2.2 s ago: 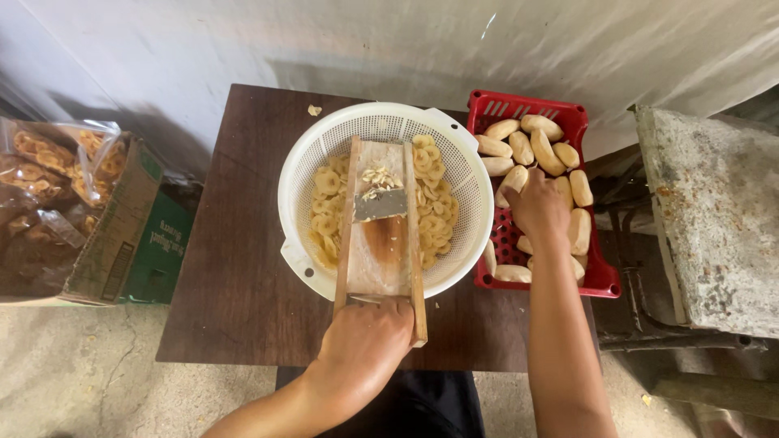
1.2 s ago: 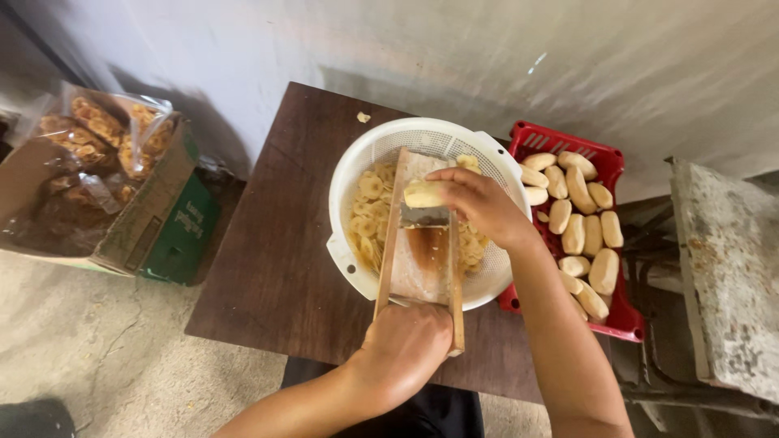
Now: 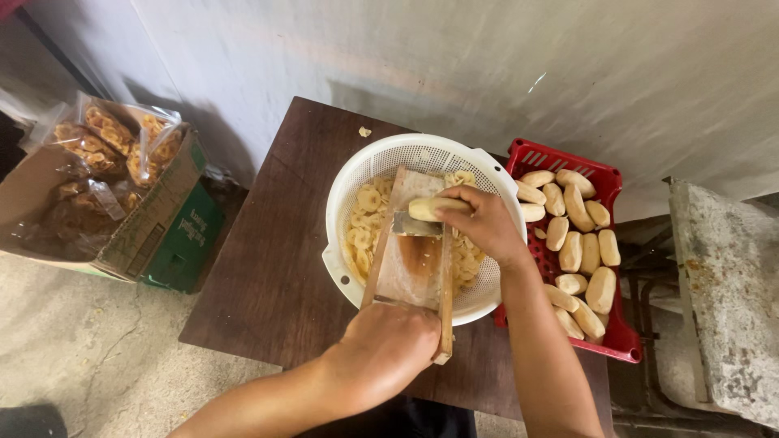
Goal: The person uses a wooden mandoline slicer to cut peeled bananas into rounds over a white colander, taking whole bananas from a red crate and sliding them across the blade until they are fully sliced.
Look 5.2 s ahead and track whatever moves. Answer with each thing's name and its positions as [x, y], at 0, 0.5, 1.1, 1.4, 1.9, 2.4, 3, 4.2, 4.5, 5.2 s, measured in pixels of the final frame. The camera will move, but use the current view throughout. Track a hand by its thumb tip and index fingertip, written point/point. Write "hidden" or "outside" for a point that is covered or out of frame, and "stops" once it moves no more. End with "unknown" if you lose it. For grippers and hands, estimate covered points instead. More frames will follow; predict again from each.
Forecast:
wooden mandoline slicer: [414, 255] [414, 256] [414, 215] [422, 218] stops
peeled banana: [438, 209] [457, 188] [506, 169] [516, 180] [495, 192] [428, 199] [422, 197] [447, 198] [454, 207] [426, 218]
left hand: [424, 346]/[415, 344] [409, 335]/[406, 334] [406, 303]/[404, 303] [423, 310]/[421, 311] [433, 318]/[431, 318] stops
right hand: [439, 213]/[439, 200] [455, 199]/[461, 175] [508, 167]/[522, 158] [493, 175]/[511, 164] [497, 167]/[503, 173] [413, 162]/[416, 184] [405, 171]/[413, 179] [432, 194]/[456, 170] [442, 183]/[455, 182] [420, 172]/[417, 204]

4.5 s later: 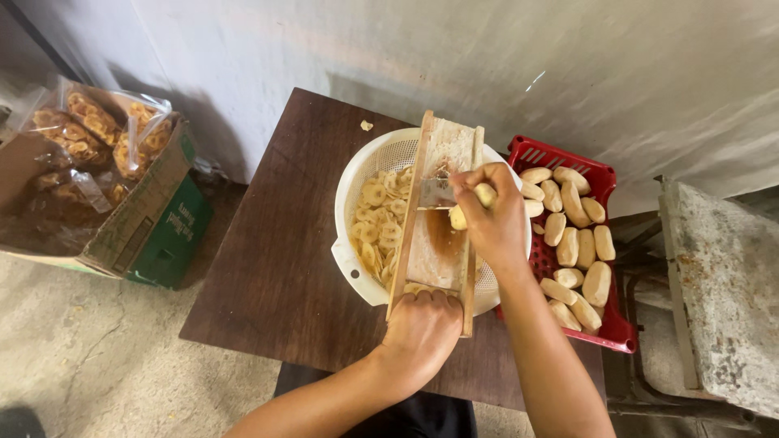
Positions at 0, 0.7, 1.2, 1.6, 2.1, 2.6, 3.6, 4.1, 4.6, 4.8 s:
peeled banana: [471, 207] [442, 218] [444, 190] [440, 178] [450, 186] [456, 186] [447, 191] [446, 219] [449, 193] [450, 183]
right hand: [459, 183]/[471, 182] [436, 172]/[432, 204] [424, 158]/[423, 185] [435, 127]/[433, 161] [441, 150]/[440, 182] [448, 141]/[445, 168] [440, 138]/[442, 176] [439, 171]/[442, 204] [439, 118]/[443, 149] [452, 124]/[452, 158]

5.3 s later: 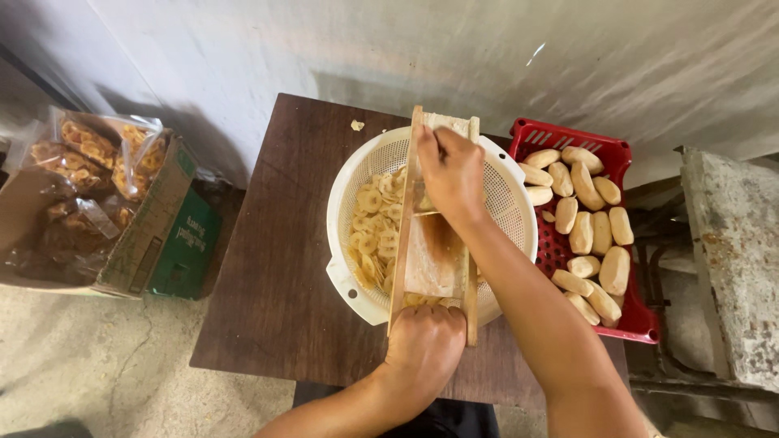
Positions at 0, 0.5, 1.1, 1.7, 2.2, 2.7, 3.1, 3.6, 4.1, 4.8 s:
peeled banana: [439, 219] [438, 238] [437, 239] [436, 241] [438, 241] [440, 241] [440, 242] [441, 244] hidden hidden
right hand: [425, 131]/[434, 162] [426, 179]/[431, 216] [419, 128]/[426, 156] [422, 190]/[425, 215] [421, 134]/[427, 159] [424, 186]/[429, 215] [421, 131]/[426, 157] [432, 188]/[440, 223] [418, 132]/[425, 159] [418, 135]/[427, 158]

